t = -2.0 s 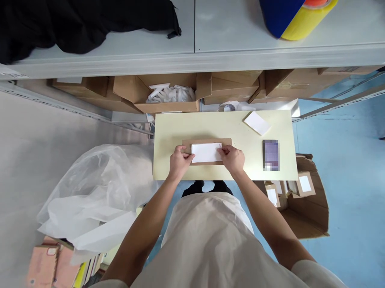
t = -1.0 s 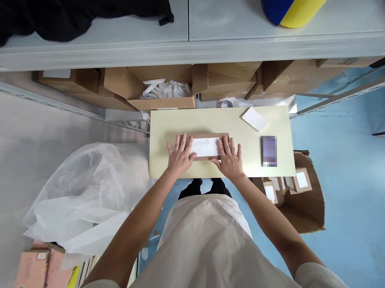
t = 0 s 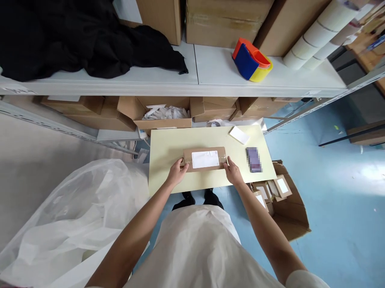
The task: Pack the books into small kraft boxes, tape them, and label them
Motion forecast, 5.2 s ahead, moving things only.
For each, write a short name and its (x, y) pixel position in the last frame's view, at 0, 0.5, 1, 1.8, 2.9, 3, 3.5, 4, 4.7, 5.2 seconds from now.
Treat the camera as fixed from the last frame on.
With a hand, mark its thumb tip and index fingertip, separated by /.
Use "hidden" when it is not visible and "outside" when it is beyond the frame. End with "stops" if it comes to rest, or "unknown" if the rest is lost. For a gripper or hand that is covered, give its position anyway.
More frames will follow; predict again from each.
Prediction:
small kraft box: (205, 158) (204, 159) (206, 159) (224, 175) (278, 190) stops
white shipping label: (205, 159) (204, 159) (205, 159) (225, 175) (281, 190) stops
left hand: (188, 164)/(184, 158) (189, 165)/(186, 161) (194, 165)/(189, 159) (227, 164)/(221, 157) (308, 194)/(305, 188) (303, 193)/(300, 188) (242, 175)/(240, 167) (162, 217)/(156, 207) outside outside
right hand: (225, 164)/(226, 156) (225, 159)/(224, 156) (229, 154)/(227, 155) (268, 186)/(265, 182) (327, 226)/(325, 223) (324, 223)/(319, 219) (270, 179)/(264, 175) (188, 182)/(185, 178) outside outside

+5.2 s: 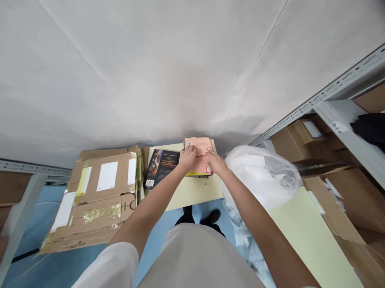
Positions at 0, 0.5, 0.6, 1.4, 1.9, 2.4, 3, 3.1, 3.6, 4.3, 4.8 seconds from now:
small pink picture book: (198, 146) (196, 149) (196, 148) (217, 187) (287, 232) outside outside outside outside outside outside
left hand: (195, 156)/(198, 151) (191, 161)/(193, 159) (187, 163)/(190, 161) (201, 199)/(201, 196) (267, 234)/(260, 236) outside outside/(344, 284) outside/(345, 280) outside outside outside
right hand: (210, 162)/(204, 155) (207, 157)/(202, 157) (205, 158)/(202, 158) (229, 188)/(226, 183) (327, 252)/(306, 232) outside outside outside outside outside outside

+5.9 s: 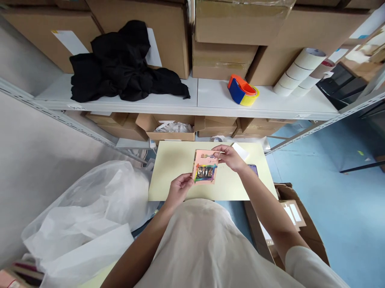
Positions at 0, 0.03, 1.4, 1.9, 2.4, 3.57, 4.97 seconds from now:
small pink picture book: (205, 166) (205, 166) (176, 157) (167, 151) stops
orange and blue tape dispenser: (243, 90) (243, 90) (243, 90) (243, 90) (243, 90) (238, 94) (228, 167)
left hand: (193, 181)/(194, 176) (193, 181)/(194, 177) (172, 161)/(169, 157) (162, 155)/(163, 153) (161, 156)/(161, 154) unknown
right hand: (214, 153)/(213, 152) (213, 153)/(212, 152) (182, 158)/(185, 158) (173, 155)/(171, 153) (173, 154)/(172, 151) (249, 90)/(251, 90) (236, 176)/(237, 171)

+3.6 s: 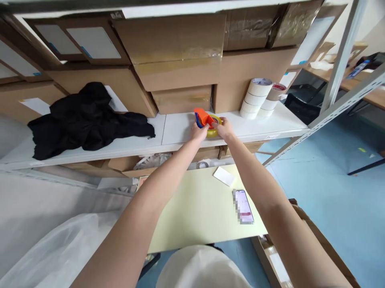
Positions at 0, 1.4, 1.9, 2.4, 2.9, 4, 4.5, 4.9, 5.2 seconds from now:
orange and blue tape dispenser: (207, 122) (214, 198) stops
white foam wrap sheet: outside outside outside outside outside outside (34, 261) (120, 228) (159, 220)
right hand: (211, 121)/(216, 118) (223, 208)/(223, 201) (223, 209)/(227, 200) (191, 218)/(188, 208) outside (14, 265)/(53, 248) (128, 207)/(141, 200) (188, 208)/(187, 204) (205, 214)/(198, 210)

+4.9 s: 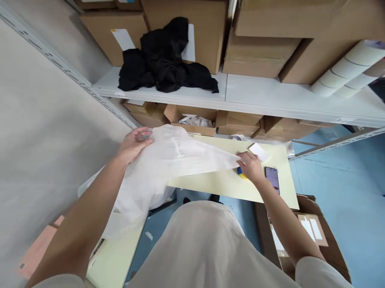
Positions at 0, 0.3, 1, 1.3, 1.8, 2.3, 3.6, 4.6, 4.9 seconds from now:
small pink picture book: (186, 142) (186, 142) (186, 142) (186, 142) (186, 142) (186, 145) (222, 177) stops
white foam wrap sheet: (186, 156) (203, 166) (203, 172) stops
left hand: (153, 141)/(148, 130) (170, 155)/(170, 142) (193, 181)/(194, 169) (192, 186)/(191, 171) (186, 159)/(183, 156) (181, 149)/(183, 149) (218, 186)/(218, 177) (218, 191)/(220, 181) (217, 191)/(220, 181)
right hand: (239, 160)/(236, 158) (242, 174)/(234, 170) (215, 184)/(219, 172) (217, 183)/(221, 172) (207, 160)/(210, 155) (189, 146)/(189, 146) (230, 182)/(231, 180) (232, 177)/(227, 178) (232, 179)/(230, 181)

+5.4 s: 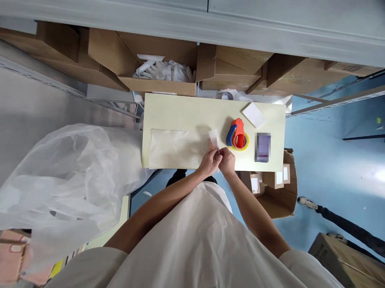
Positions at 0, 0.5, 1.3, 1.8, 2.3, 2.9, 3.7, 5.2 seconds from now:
small pink picture book: (213, 146) (202, 146) (205, 149) (205, 144) (197, 145) (206, 148) (191, 146) (155, 110)
white foam wrap sheet: (183, 149) (181, 147) (185, 146) (188, 143) (187, 144) (198, 146) (191, 146) (158, 112)
left hand: (219, 156)/(219, 151) (196, 151)/(194, 147) (200, 161)/(199, 152) (205, 150)/(207, 148) unknown
right hand: (217, 155)/(219, 154) (197, 160)/(195, 152) (211, 155)/(213, 151) (203, 153)/(206, 148) (203, 155)/(206, 149) (210, 155)/(213, 152) (195, 155)/(200, 148) (165, 129)/(169, 119)

